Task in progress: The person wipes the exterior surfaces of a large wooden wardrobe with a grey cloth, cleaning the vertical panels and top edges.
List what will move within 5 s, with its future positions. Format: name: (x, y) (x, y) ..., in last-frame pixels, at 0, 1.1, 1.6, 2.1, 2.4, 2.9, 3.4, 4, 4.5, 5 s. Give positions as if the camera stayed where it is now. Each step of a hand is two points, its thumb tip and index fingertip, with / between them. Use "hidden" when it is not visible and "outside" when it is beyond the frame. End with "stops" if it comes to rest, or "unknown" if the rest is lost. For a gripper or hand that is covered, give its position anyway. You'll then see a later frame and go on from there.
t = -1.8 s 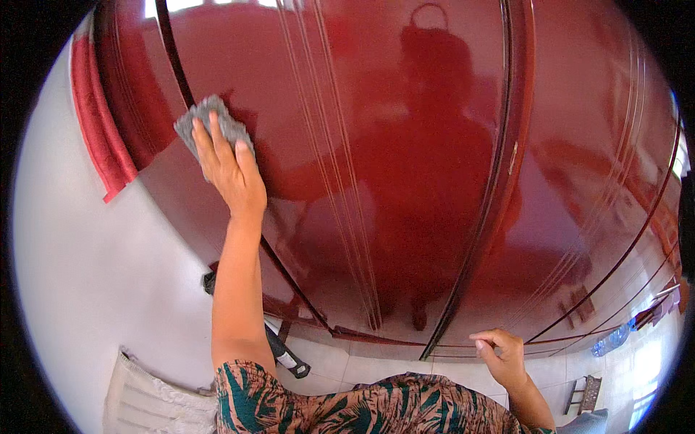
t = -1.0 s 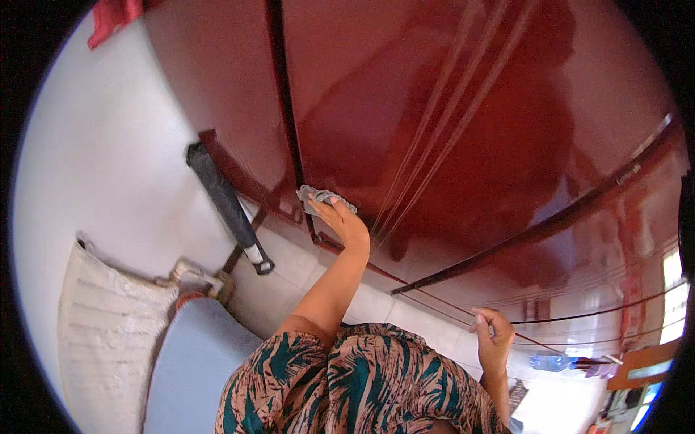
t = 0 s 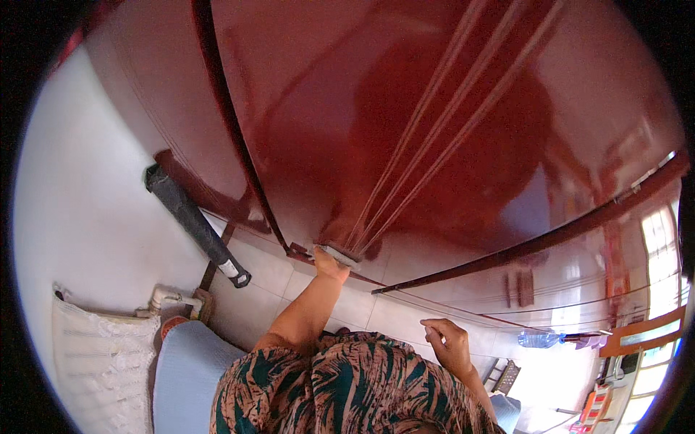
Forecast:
grey cloth: (339, 255) (428, 24) (353, 196) outside hidden hidden hidden (608, 83) (422, 213) (403, 235)
left hand: (319, 237)/(334, 226) (472, 115)/(469, 38) (380, 223)/(371, 194) unknown
right hand: (428, 330)/(425, 324) (445, 305)/(442, 298) (461, 297)/(456, 292) (451, 286)/(446, 280) (463, 272)/(463, 263) (460, 260)/(462, 252) (458, 267)/(458, 259) (540, 252)/(544, 240) (526, 263)/(528, 253) (532, 265)/(526, 258)

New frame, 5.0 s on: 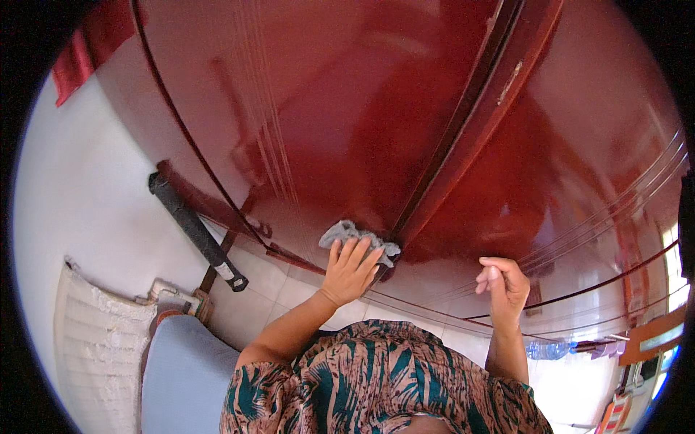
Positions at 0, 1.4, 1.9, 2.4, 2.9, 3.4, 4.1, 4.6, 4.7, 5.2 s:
grey cloth: (359, 241) (354, 280) (361, 264) (278, 218) (329, 231) (370, 218) (267, 238) (277, 256) (282, 259) (311, 269)
left hand: (375, 267)/(379, 248) (334, 268)/(345, 260) (342, 249)/(358, 238) (285, 246)/(261, 209) (357, 252)/(339, 230) (387, 243)/(384, 220) (253, 229)/(263, 225) (264, 247)/(274, 240) (269, 249)/(279, 242) (300, 251)/(310, 244)
right hand: (489, 268)/(482, 261) (497, 266)/(487, 262) (485, 265)/(477, 258) (474, 264)/(468, 256) (470, 267)/(464, 259) (481, 265)/(474, 257) (510, 279)/(501, 273) (515, 298)/(509, 304) (515, 301)/(509, 308) (497, 292)/(493, 299)

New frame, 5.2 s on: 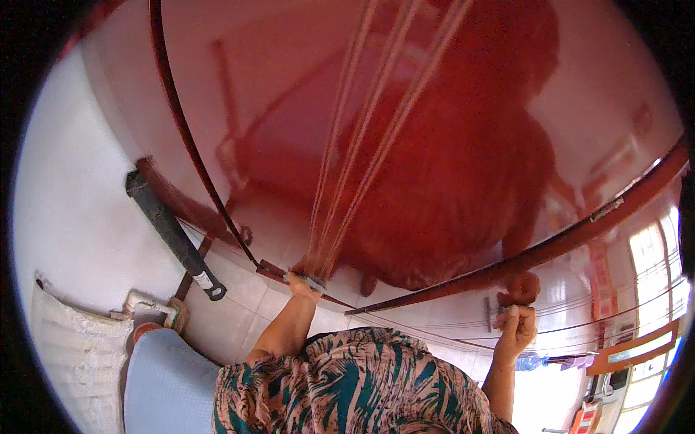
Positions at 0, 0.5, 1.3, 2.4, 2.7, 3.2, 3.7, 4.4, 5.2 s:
grey cloth: (308, 282) (293, 231) (437, 98) hidden hidden hidden hidden hidden (504, 130)
left hand: (295, 263)/(307, 256) (311, 240)/(271, 219) (432, 170)/(469, 122) unknown
right hand: (514, 307)/(510, 313) (489, 290)/(488, 291) (471, 279)/(476, 280) (439, 236)/(449, 208) (458, 232)/(458, 202) (471, 223)/(477, 187) (464, 236)/(471, 197) (464, 224)/(463, 189) (465, 308)/(473, 296)

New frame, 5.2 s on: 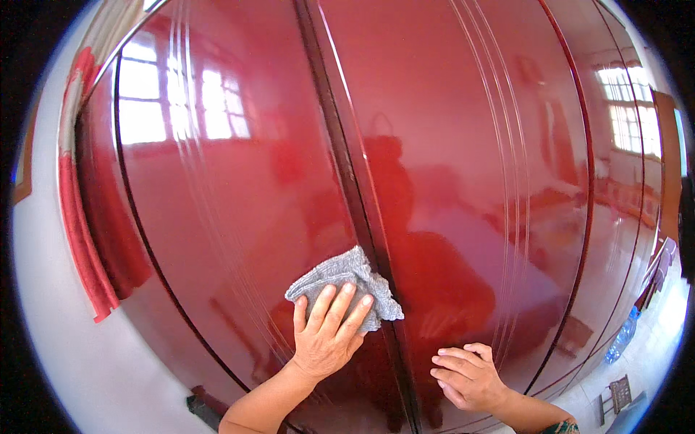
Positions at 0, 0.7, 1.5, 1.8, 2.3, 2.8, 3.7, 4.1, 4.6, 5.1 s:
grey cloth: (345, 289) (368, 220) (407, 290) (399, 200) (401, 204) (446, 124) (488, 352) (467, 302) (510, 280) (398, 291)
left hand: (359, 325)/(358, 293) (393, 266)/(384, 228) (428, 336)/(424, 302) (423, 251)/(416, 204) (423, 251)/(415, 205) (456, 152)/(439, 104) (490, 371)/(496, 349) (484, 325)/(478, 299) (525, 307)/(523, 278) (421, 296)/(381, 287)
right hand: (441, 384)/(434, 374) (489, 358)/(485, 348) (525, 349)/(522, 341) (529, 357)/(528, 351) (547, 337)/(556, 315) (561, 301)/(571, 278) (562, 310)/(569, 290) (554, 315)/(557, 297) (565, 314)/(568, 297) (538, 323)/(535, 310)

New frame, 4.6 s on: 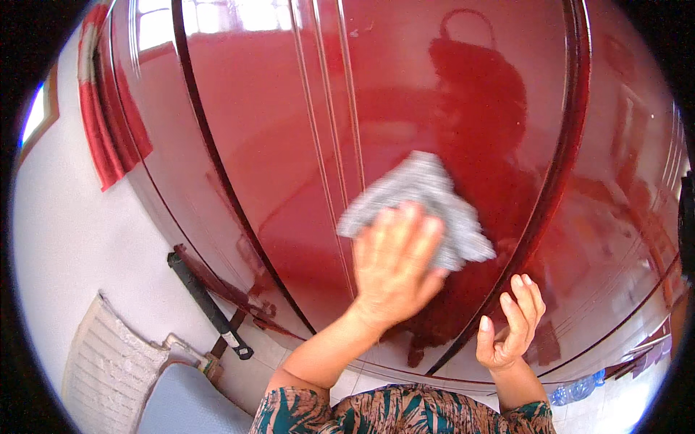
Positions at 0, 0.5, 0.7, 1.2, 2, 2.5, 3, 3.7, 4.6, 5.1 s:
grey cloth: (418, 214) (230, 160) (275, 99) (520, 22) outside hidden outside hidden hidden hidden
left hand: (435, 267)/(429, 219) (259, 174)/(215, 153) (310, 134)/(264, 88) (532, 101)/(548, 26) unknown
right hand: (484, 318)/(500, 297) (442, 300)/(441, 279) (442, 296)/(437, 280) (444, 299)/(436, 283) (437, 301)/(433, 282) (436, 301)/(432, 280) (438, 304)/(432, 285) (441, 308)/(433, 287) (446, 313)/(435, 287) (452, 311)/(442, 286)

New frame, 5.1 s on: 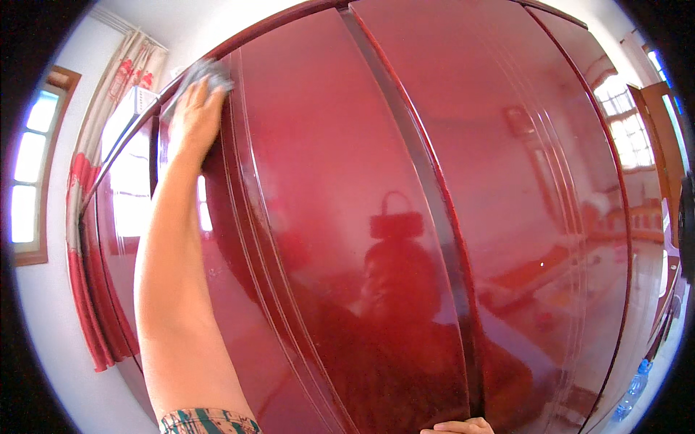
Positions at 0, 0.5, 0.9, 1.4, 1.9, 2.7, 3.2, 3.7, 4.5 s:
grey cloth: (200, 85) (171, 113) (280, 90) (339, 160) (336, 332) (281, 413) outside outside outside
left hand: (217, 90)/(203, 75) (182, 113)/(169, 103) (317, 111)/(294, 78) (362, 197)/(351, 147) (368, 374)/(351, 341) (319, 431)/(282, 413) outside outside outside
right hand: outside outside outside/(426, 433) outside outside/(432, 431) (444, 432)/(435, 425) (449, 424)/(440, 419) outside unknown

